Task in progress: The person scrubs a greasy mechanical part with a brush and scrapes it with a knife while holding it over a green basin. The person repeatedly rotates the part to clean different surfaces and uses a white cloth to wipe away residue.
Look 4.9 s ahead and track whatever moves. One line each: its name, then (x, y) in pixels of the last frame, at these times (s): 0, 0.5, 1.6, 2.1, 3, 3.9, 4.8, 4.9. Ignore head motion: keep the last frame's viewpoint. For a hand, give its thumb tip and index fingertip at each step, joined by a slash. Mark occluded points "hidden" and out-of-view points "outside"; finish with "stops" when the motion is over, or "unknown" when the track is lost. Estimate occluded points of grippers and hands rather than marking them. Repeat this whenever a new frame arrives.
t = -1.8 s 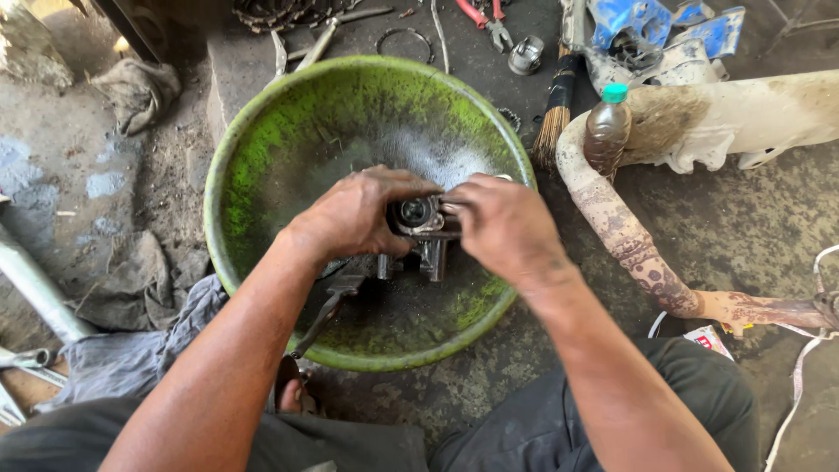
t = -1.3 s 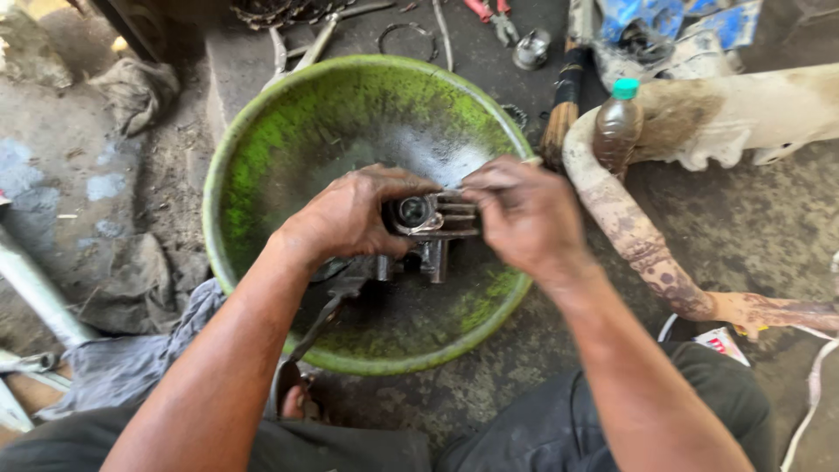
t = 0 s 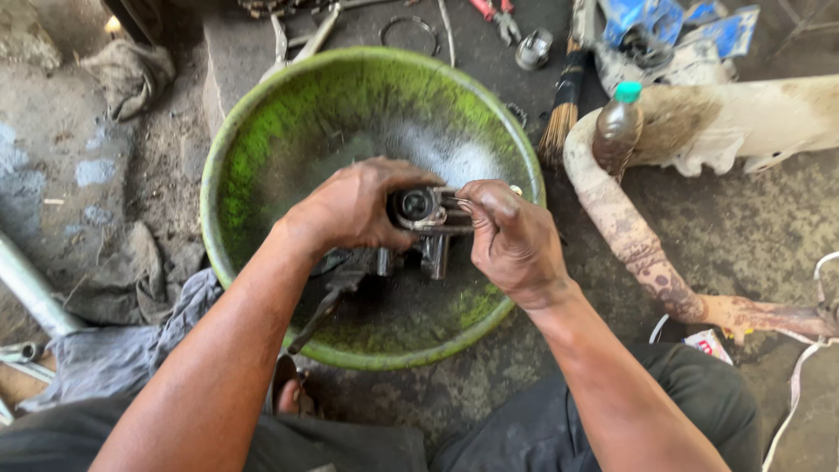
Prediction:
finned metal cylinder head: (412, 223) (412, 222) (419, 218) (417, 220) (417, 219) (365, 200) (405, 159) (404, 162)
flat steel knife blade: (461, 201) (502, 206) (490, 173) (534, 181) (590, 157) (583, 161) (571, 158) (557, 161)
left hand: (405, 244)/(440, 177) (407, 244)/(429, 182) (420, 239)/(428, 180) (420, 238)/(423, 179) (375, 249)/(365, 172) (346, 195)/(377, 137) (358, 143)/(343, 110) (361, 153)/(347, 123)
right hand: (466, 203)/(489, 196) (497, 209)/(507, 209) (496, 172)/(502, 158) (520, 182)/(518, 170) (589, 146)/(631, 99) (594, 150)/(635, 79) (581, 140)/(637, 91) (557, 147)/(604, 102)

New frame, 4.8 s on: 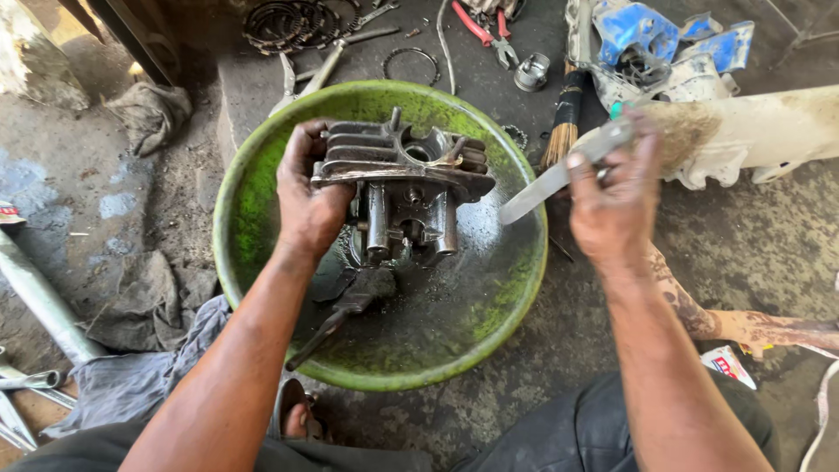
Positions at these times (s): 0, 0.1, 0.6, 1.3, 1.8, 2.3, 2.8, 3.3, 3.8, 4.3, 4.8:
finned metal cylinder head: (404, 177) (403, 180) (376, 241) (376, 243) (378, 242) (379, 241) stops
flat steel knife blade: (565, 172) (552, 175) (496, 193) (507, 202) (460, 233) (472, 242) (499, 206) (473, 231) (479, 217) (433, 246) (450, 236)
left hand: (358, 164)/(343, 133) (362, 173)/(348, 145) (319, 233)/(342, 189) (384, 259)/(377, 210) (388, 257)/(379, 204) (388, 254)/(375, 203) (390, 253)/(374, 204) (386, 255)/(374, 202) (389, 256)/(369, 201) (394, 253)/(378, 200) (394, 250)/(375, 200)
right hand: (574, 153)/(625, 105) (551, 161)/(593, 117) (501, 185)/(514, 177) (508, 195)/(537, 183) (454, 225)/(458, 209) (456, 239)/(442, 238) (498, 211)/(496, 198) (460, 235)/(444, 241) (489, 218)/(478, 219) (455, 254)/(447, 245) (460, 253)/(436, 248)

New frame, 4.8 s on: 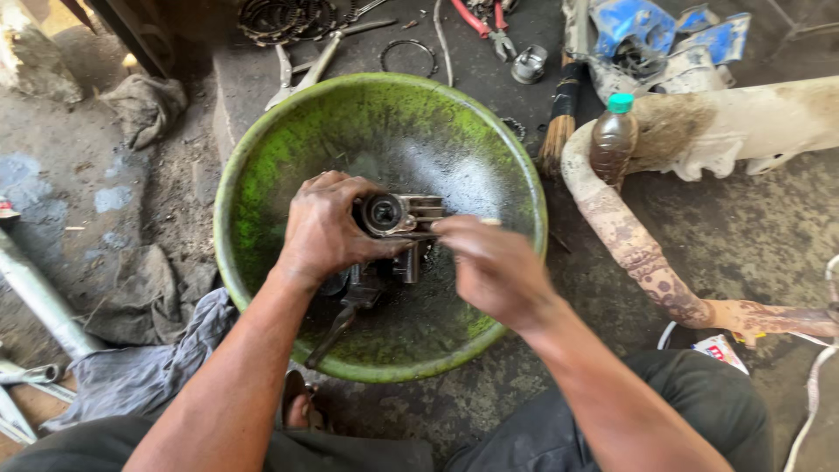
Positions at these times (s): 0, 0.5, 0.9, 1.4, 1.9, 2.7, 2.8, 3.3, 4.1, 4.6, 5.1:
finned metal cylinder head: (383, 228) (384, 229) (388, 230) (388, 229) (389, 230) (392, 227) (392, 226) (392, 224) (392, 227) (393, 227) (403, 226)
flat steel knife blade: (452, 228) (493, 203) (457, 219) (511, 188) (462, 221) (466, 208) (458, 208) (460, 217) (517, 176) (512, 141) (519, 158)
left hand: (397, 243)/(377, 193) (399, 244)/(378, 194) (400, 249)/(382, 197) (401, 246)/(383, 196) (402, 246)/(384, 195) (403, 245)/(384, 195) (406, 246)/(383, 192) (405, 242)/(384, 193) (402, 246)/(384, 191) (407, 248)/(390, 195) (411, 247)/(395, 193)
right hand: (462, 244)/(439, 239) (489, 210)/(481, 208) (462, 219)/(465, 203) (526, 193)/(550, 179) (465, 229)/(461, 227) (467, 198)/(463, 198) (455, 206)/(456, 197) (456, 212)/(423, 199) (510, 184)/(509, 172) (550, 71)/(521, 60) (558, 95)/(526, 103)

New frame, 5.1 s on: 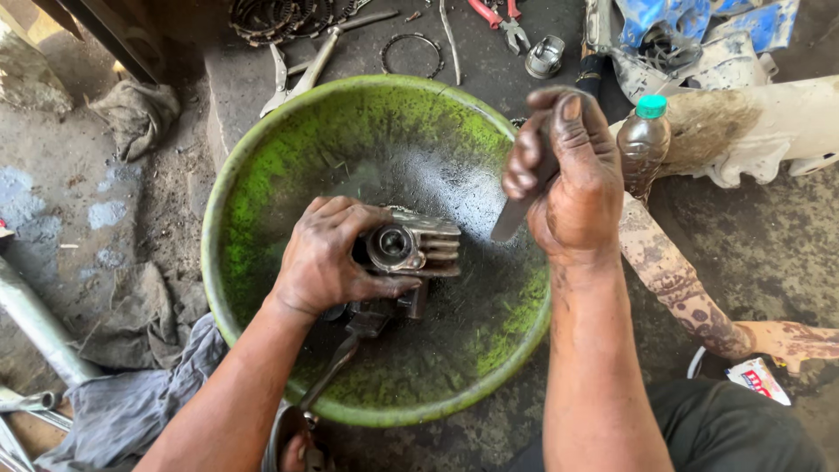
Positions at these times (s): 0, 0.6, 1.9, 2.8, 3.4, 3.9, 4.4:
finned metal cylinder head: (397, 257) (397, 254) (400, 256) (397, 256) (395, 252) (395, 245) (398, 234)
flat steel knife blade: (527, 184) (516, 210) (524, 220) (530, 220) (533, 225) (520, 225) (514, 225)
left hand: (407, 280)/(387, 220) (405, 279)/(385, 217) (405, 280)/(387, 218) (402, 277)/(382, 216) (400, 275)/(380, 216) (403, 268)/(379, 207) (410, 251)/(377, 201)
right hand: (574, 110)/(535, 119) (610, 126)/(552, 172) (590, 142)/(545, 191) (592, 164)/(546, 203) (625, 183)/(566, 227) (558, 205)/(509, 244) (538, 208)/(503, 224)

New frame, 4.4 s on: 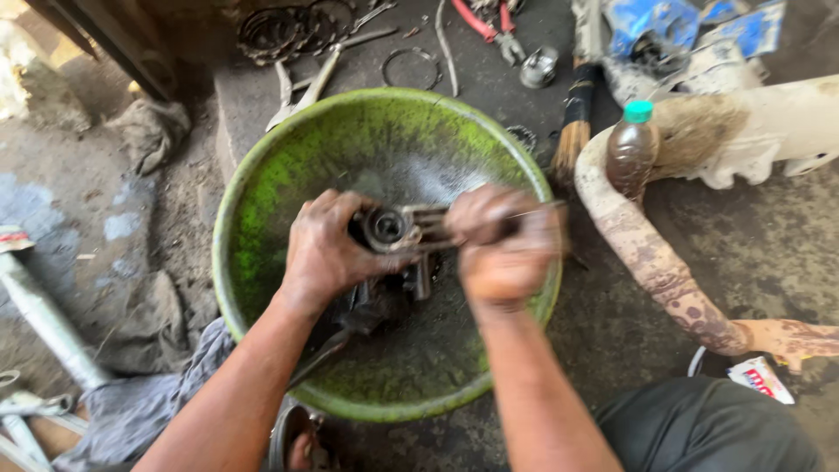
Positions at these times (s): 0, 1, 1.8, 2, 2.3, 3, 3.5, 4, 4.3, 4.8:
flat steel knife blade: (498, 227) (502, 212) (520, 197) (461, 219) (453, 224) (501, 208) (454, 212) (488, 217) (522, 226) (522, 205)
left hand: (404, 256)/(372, 209) (404, 249)/(369, 205) (403, 270)/(380, 213) (404, 272)/(382, 212) (403, 275)/(381, 214) (400, 271)/(373, 218) (404, 279)/(382, 216) (402, 275)/(377, 218) (413, 247)/(378, 200) (412, 250)/(379, 201)
right hand: (520, 211)/(488, 227) (555, 198)/(502, 228) (581, 168)/(518, 227) (518, 175)/(483, 232) (502, 181)/(472, 230) (532, 172)/(488, 226) (556, 156)/(493, 204) (512, 189)/(477, 234) (586, 213)/(510, 240) (591, 190)/(515, 223)

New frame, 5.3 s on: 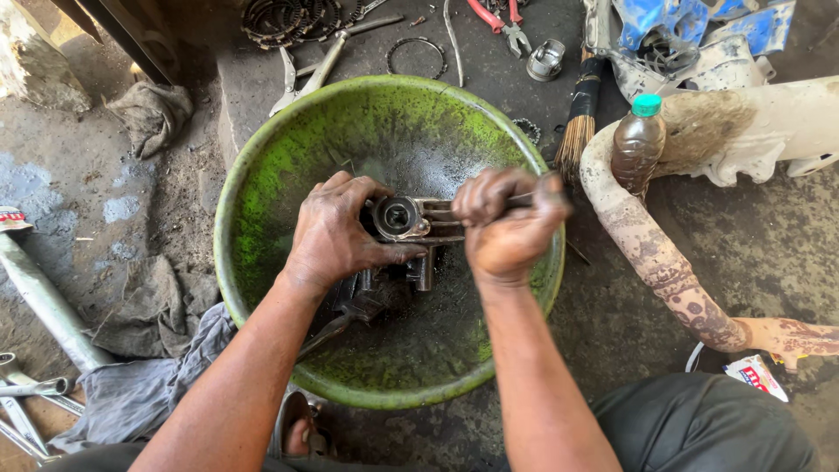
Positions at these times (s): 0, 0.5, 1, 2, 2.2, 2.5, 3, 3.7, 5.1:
flat steel knife blade: (505, 203) (479, 196) (534, 176) (462, 188) (489, 182) (487, 179) (477, 184) (476, 195) (499, 204)
left hand: (411, 252)/(384, 197) (419, 255)/(382, 204) (414, 258)/(387, 204) (403, 267)/(390, 205) (400, 268)/(384, 206) (397, 268)/(387, 208) (399, 268)/(389, 204) (392, 272)/(386, 210) (393, 261)/(379, 205)
right hand: (568, 176)/(503, 217) (606, 149)/(537, 165) (650, 149)/(572, 174) (552, 105)/(502, 157) (563, 107)/(511, 154) (563, 102)/(510, 152) (564, 113)/(506, 156) (537, 154)/(496, 189) (551, 188)/(503, 218)

